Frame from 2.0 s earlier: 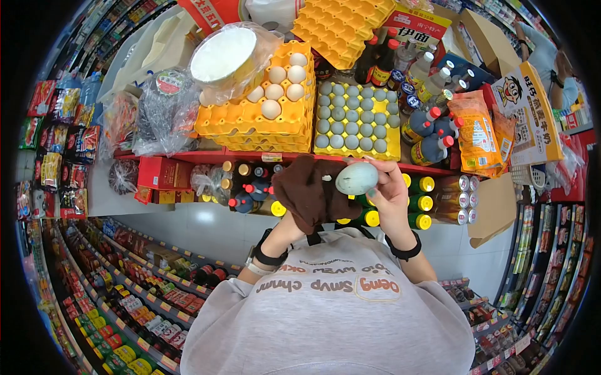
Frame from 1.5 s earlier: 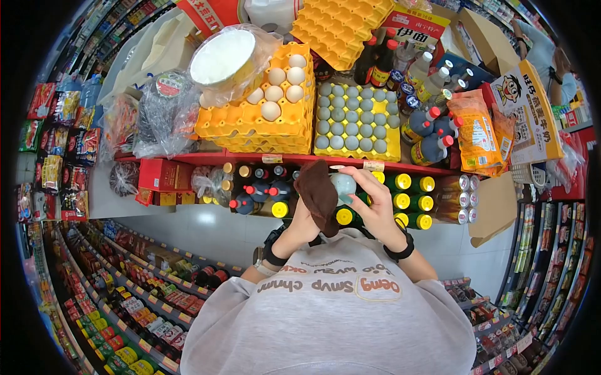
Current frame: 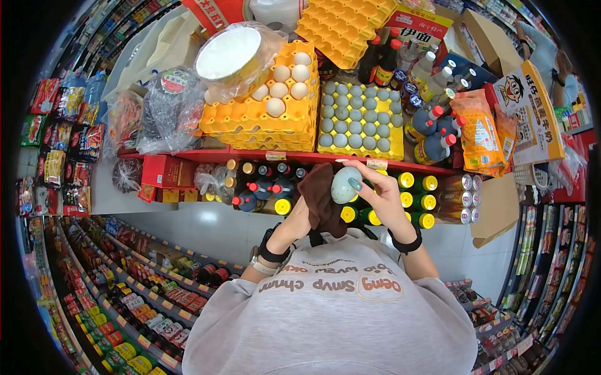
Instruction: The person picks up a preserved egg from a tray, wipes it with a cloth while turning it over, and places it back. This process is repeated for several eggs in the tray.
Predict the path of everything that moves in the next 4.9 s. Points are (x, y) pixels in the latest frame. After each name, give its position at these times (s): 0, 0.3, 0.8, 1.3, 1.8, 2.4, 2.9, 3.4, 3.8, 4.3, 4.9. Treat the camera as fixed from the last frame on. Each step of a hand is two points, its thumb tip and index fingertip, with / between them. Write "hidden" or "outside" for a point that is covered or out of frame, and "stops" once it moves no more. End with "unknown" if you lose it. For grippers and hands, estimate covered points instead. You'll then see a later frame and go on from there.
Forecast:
dark brown cloth: (320, 197) (321, 198) (320, 194) (323, 195) (312, 190) (310, 186) (319, 180) (314, 180) (316, 185) (318, 187) (316, 190)
left hand: (331, 203)/(332, 174) (328, 205)/(331, 180) (328, 196)/(326, 170) (331, 199)/(331, 174) (330, 189)/(326, 169) (315, 178)/(319, 166) (326, 182)/(324, 162) (313, 172)/(318, 155) (323, 184)/(322, 157) (326, 184)/(328, 160) (325, 192)/(332, 168)
right hand: (353, 189)/(346, 165) (351, 191)/(345, 166) (354, 185)/(348, 160) (355, 187)/(348, 163) (343, 191)/(344, 163) (338, 193)/(350, 173) (341, 192)/(346, 161) (346, 190)/(347, 160) (355, 191)/(351, 161) (358, 191)/(355, 161) (353, 202)/(352, 174)

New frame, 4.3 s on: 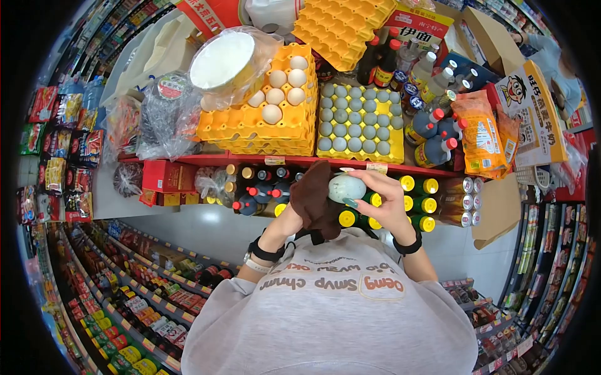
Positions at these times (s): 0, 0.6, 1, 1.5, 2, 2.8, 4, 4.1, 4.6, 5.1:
pale blue-green preserved egg: (347, 189) (346, 198) (344, 204) (342, 209) (343, 209) (346, 206) (355, 211) stops
dark brown cloth: (315, 198) (313, 201) (311, 207) (311, 210) (312, 209) (314, 208) (320, 215) stops
left hand: (323, 196)/(325, 169) (322, 204)/(329, 179) (318, 207)/(329, 184) (310, 204)/(328, 186) (314, 205)/(329, 183) (316, 204)/(331, 184) (342, 241)/(339, 188) (331, 219)/(335, 189) (326, 212)/(335, 185) (337, 229)/(332, 187)
right hand: (355, 203)/(351, 172) (350, 213)/(349, 186) (350, 217)/(348, 192) (348, 222)/(346, 202) (348, 221)/(346, 202) (351, 219)/(350, 197) (358, 226)/(355, 197) stops

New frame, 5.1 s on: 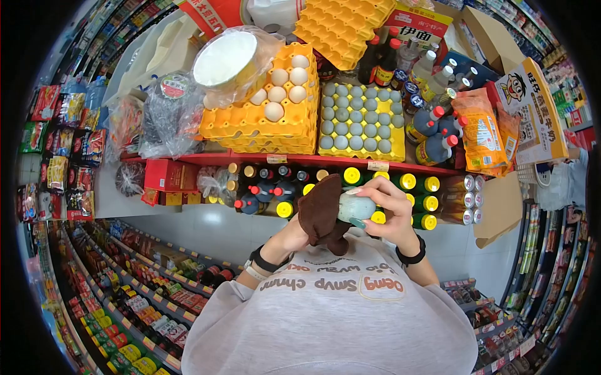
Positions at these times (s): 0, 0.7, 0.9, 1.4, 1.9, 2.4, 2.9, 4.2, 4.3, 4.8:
pale blue-green preserved egg: (356, 207) (355, 210) (353, 208) (342, 213) (352, 196) (349, 191) (351, 196) (348, 184) (352, 182) (350, 186)
dark brown cloth: (321, 211) (323, 213) (318, 209) (321, 205) (328, 200) (322, 201) (324, 201) (321, 181) (324, 179) (321, 173)
left hand: (338, 224)/(334, 182) (329, 212)/(339, 180) (326, 205)/(338, 178) (329, 191)/(344, 182) (326, 194)/(334, 172) (315, 190)/(331, 172) (316, 195)/(335, 173) (292, 170)/(319, 156) (294, 183)/(313, 161) (291, 185)/(317, 169)
right hand: (361, 222)/(357, 192) (362, 226)/(351, 197) (361, 223)/(358, 177) (352, 228)/(353, 205) (354, 211)/(354, 182) (355, 209)/(358, 178) (354, 213)/(354, 184) (352, 200)/(356, 171) (354, 198)/(360, 169) (350, 204)/(358, 175)

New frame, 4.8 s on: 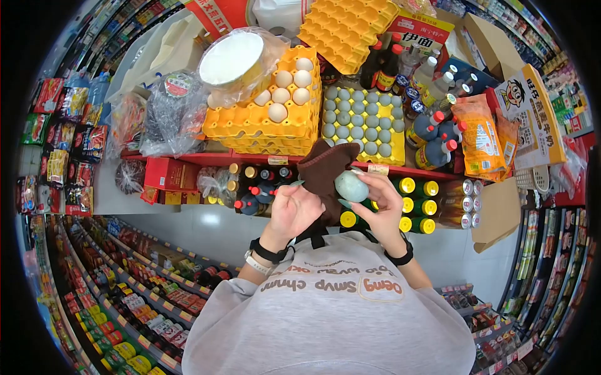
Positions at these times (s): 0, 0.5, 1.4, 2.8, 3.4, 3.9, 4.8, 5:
pale blue-green preserved egg: (351, 187) (354, 190) (359, 196) (352, 195) (351, 193) (349, 197) stops
dark brown cloth: (324, 172) (343, 187) (344, 177) (335, 184) (331, 181) (329, 187) (324, 191) (325, 191)
left hand: (294, 184)/(319, 169) (341, 201)/(337, 170) (332, 177)/(340, 154) (330, 188)/(339, 155) (329, 186)/(342, 158) (327, 189)/(339, 162) (322, 192)/(334, 167) (326, 194)/(336, 169)
right hand: (352, 204)/(360, 175) (347, 213)/(354, 187) (351, 216)/(372, 193) (351, 212)/(361, 199) (351, 212)/(359, 196) (350, 215)/(355, 198) stops

